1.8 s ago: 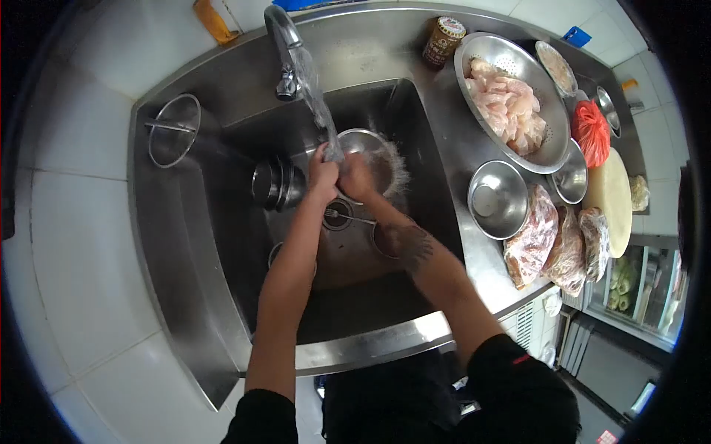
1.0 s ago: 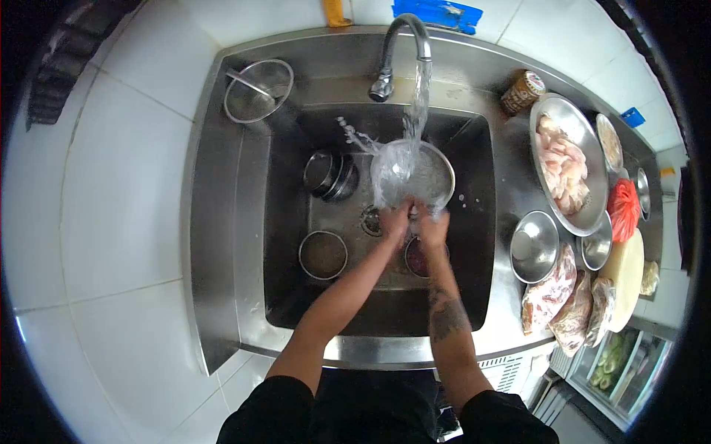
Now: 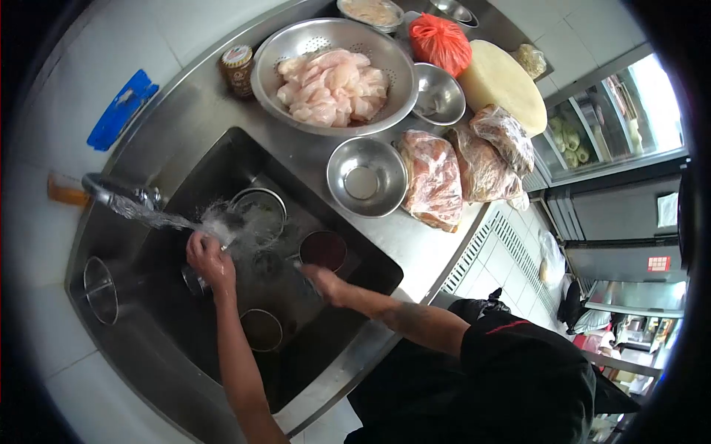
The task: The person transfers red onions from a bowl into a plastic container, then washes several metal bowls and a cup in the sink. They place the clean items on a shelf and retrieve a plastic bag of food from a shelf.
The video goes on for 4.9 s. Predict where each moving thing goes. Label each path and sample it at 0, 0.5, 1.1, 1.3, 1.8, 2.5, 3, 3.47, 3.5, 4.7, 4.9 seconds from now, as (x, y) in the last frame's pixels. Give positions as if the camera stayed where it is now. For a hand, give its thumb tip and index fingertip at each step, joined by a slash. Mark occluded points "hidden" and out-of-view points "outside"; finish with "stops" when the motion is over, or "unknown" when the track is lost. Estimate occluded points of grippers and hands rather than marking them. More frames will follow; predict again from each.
scrub brush with green scouring pad: (300, 268) (293, 298) (294, 302) (294, 303) (294, 306) (323, 279) (298, 252) (288, 274) (288, 274) (291, 277) (295, 278)
steel bowl: (218, 235) (438, 146) (435, 97) (441, 102) (457, 144) (451, 121) stops
steel bowl: (438, 94) (438, 94) (436, 99) (441, 105) (453, 150) (445, 131) stops
steel bowl: (258, 215) (258, 215) (258, 215) (258, 215) (258, 215) (258, 215) (254, 242) (254, 249) stops
left hand: (213, 244)/(213, 241) (414, 156)/(406, 145) (443, 112)/(432, 113) (453, 124)/(447, 121) (463, 170)/(452, 176) (252, 237)/(245, 242) (238, 246)/(234, 229) (234, 255)/(236, 241) (233, 252)/(234, 241) (233, 246)/(231, 241) (239, 246)/(238, 242)
right hand: (302, 267)/(290, 272) (298, 309)/(290, 296) (288, 302)/(277, 292) (306, 297)/(295, 283) (307, 311)/(297, 305) (330, 259)/(317, 264) (303, 231)/(290, 236) (286, 256)/(277, 258) (287, 256)/(278, 259) (288, 261)/(285, 260) (292, 262)/(290, 260)

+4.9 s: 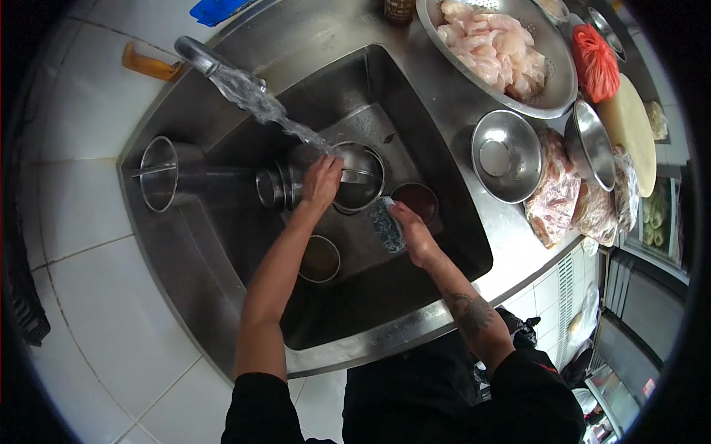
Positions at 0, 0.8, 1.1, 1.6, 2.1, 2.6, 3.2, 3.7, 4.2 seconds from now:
scrub brush with green scouring pad: (387, 224) (393, 224) (396, 224) (394, 225) (373, 192) (369, 179) (365, 165) (357, 183) (390, 234)
steel bowl: (352, 174) (355, 175) (351, 185) (352, 184) (347, 150) (353, 184) (332, 168) (334, 139) (319, 145)
left hand: (339, 169)/(340, 164) (346, 155)/(347, 149) (346, 166)/(351, 159) (335, 186)/(340, 182) (326, 152)/(327, 146) (319, 174)/(322, 158) (319, 163)/(320, 161) (319, 156)/(318, 153) (309, 152)/(310, 144)
right hand: (393, 207)/(388, 204) (400, 206)/(393, 203) (402, 208)/(394, 205) (399, 208)/(395, 205) (374, 178)/(372, 168) (349, 177)/(338, 171) (357, 174)/(367, 154) (363, 144)/(345, 151) (391, 224)/(385, 222)

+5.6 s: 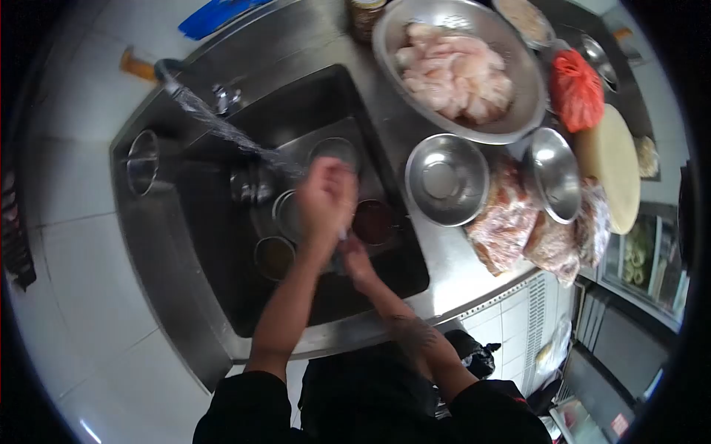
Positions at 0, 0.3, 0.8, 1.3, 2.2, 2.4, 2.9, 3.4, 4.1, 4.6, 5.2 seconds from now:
scrub brush with green scouring pad: (342, 251) (342, 244) (326, 181) (323, 175) (317, 164) (327, 177) (354, 212) (361, 228) (370, 253) (362, 248) (358, 251)
steel bowl: (334, 155) (334, 155) (310, 149) (299, 189) (288, 158) (294, 176) (279, 154) (574, 165) (556, 173) stops
steel bowl: (290, 215) (290, 215) (290, 215) (290, 215) (290, 215) (290, 215) (290, 215) (290, 215) (290, 215) (314, 203) (320, 207)
left hand: (351, 171)/(346, 165) (316, 177)/(305, 172) (290, 160)/(285, 149) (277, 172)/(282, 164) (288, 178)/(294, 177) (290, 184)/(298, 184) (277, 163)/(281, 158) (543, 160)/(541, 142) (288, 206)/(283, 202) (301, 189)/(308, 177) (312, 194)/(321, 184)
right hand: (333, 245)/(331, 237) (339, 238)/(338, 232) (332, 182)/(338, 173) (297, 181)/(286, 174) (297, 170)/(319, 158) (317, 148)/(301, 160) (353, 204)/(346, 202) (353, 262)/(353, 241) (370, 248)/(367, 240) (362, 238)/(363, 232) (355, 241)/(355, 235)

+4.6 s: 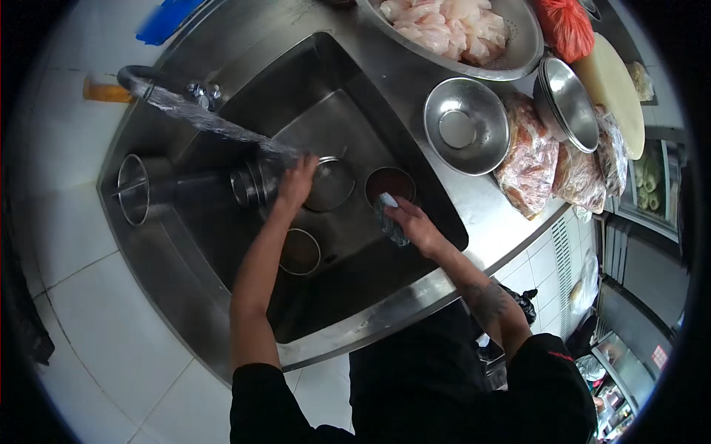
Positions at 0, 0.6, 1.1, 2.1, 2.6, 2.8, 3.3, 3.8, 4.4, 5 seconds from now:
scrub brush with green scouring pad: (390, 219) (386, 223) (391, 219) (352, 179) (331, 158) (340, 168) (361, 192) (381, 215) (390, 232) (389, 223)
steel bowl: (325, 183) (332, 186) (323, 177) (309, 171) (284, 150) (299, 162) (300, 153) (282, 151) (596, 113) (571, 103)
left hand: (308, 172)/(312, 158) (320, 175)/(326, 163) (305, 167)/(306, 158) (272, 165)/(278, 140) (272, 163)/(271, 163) (282, 167)/(282, 166) (291, 167)/(292, 169) (278, 159)/(276, 159) (571, 118)/(562, 96) (317, 143)/(308, 132)
right hand: (389, 208)/(386, 201) (382, 212)/(378, 206) (390, 208)/(384, 204) (307, 164)/(295, 163) (316, 165)/(333, 146) (316, 162)/(325, 148) (309, 125)/(296, 142) (384, 214)/(373, 207) (388, 236)/(380, 226) (397, 213)/(382, 198)

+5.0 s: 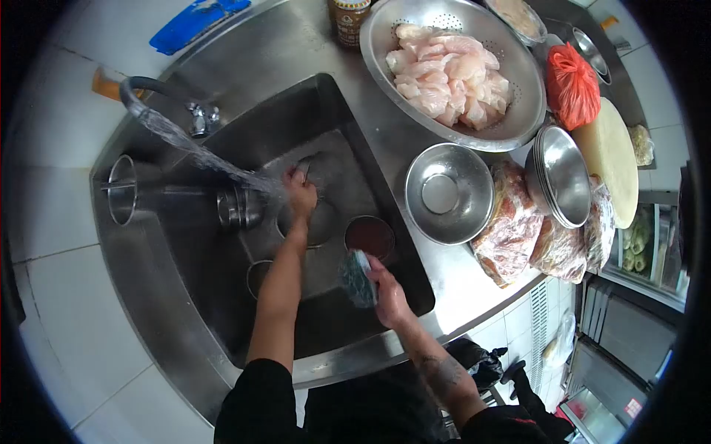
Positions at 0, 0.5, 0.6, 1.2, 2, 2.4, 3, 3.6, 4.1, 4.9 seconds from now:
scrub brush with green scouring pad: (358, 277) (265, 216) (269, 216) (285, 217) (309, 219) (341, 304) (337, 274) (354, 266) (266, 216) (283, 203)
steel bowl: (319, 175) (274, 214) (288, 212) (280, 173) (276, 168) (333, 202) (563, 175) stops
steel bowl: (310, 221) (310, 221) (310, 221) (310, 221) (310, 221) (310, 221) (310, 221) (298, 198) (278, 203) (264, 188)
left hand: (305, 182)/(298, 169) (246, 207)/(255, 184) (255, 203)/(264, 183) (268, 197)/(268, 193) (245, 174)/(239, 164) (312, 227)/(300, 240) (397, 229)/(393, 217) (286, 202)/(297, 183) (246, 205)/(251, 192) (257, 216)/(255, 214)
right hand: (366, 269)/(355, 251) (286, 222)/(272, 221) (286, 207)/(271, 205) (290, 197)/(302, 181) (315, 196)/(303, 201) (332, 296)/(331, 284) (339, 282)/(341, 271) (354, 251)/(351, 243) (281, 221)/(271, 220) (282, 215)/(293, 200)

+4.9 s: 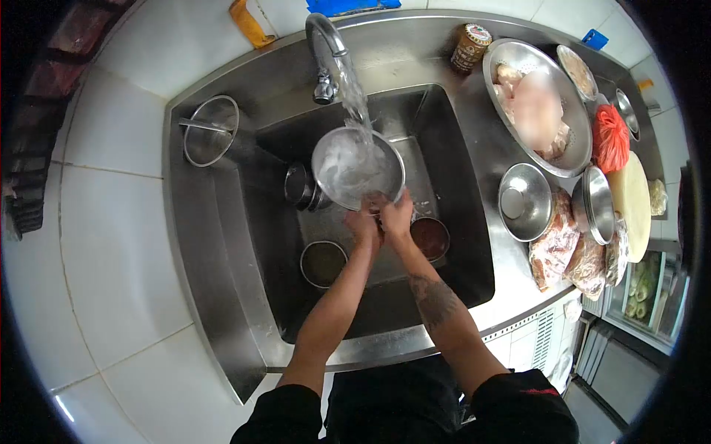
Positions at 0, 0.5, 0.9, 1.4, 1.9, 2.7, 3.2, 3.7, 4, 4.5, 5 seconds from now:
scrub brush with green scouring pad: (378, 186) (393, 180) hidden hidden hidden (436, 206) (511, 317) (541, 388) (512, 402) (519, 385) (542, 359)
steel bowl: (358, 169) (354, 183) (373, 184) (380, 161) (373, 167) (386, 167) (359, 168) (533, 344) (537, 272) hidden hidden
left hand: (355, 190)/(348, 189) (341, 187)/(343, 183) (360, 200)/(364, 199) (352, 177)/(349, 155) (343, 185)/(348, 153) (362, 173)/(358, 151) (380, 193)/(386, 192) (558, 342)/(560, 335) (544, 295)/(542, 295) (557, 278)/(553, 275) (453, 278)/(453, 274)
right hand: (384, 194)/(393, 184) (386, 188)/(388, 175) (409, 158)/(387, 163) (384, 176)/(387, 166) (367, 180)/(367, 175) (438, 213)/(441, 202) (506, 331)/(515, 318) (541, 388)/(543, 387) (515, 403)/(512, 402) (522, 385)/(519, 383) (554, 361)/(550, 346)

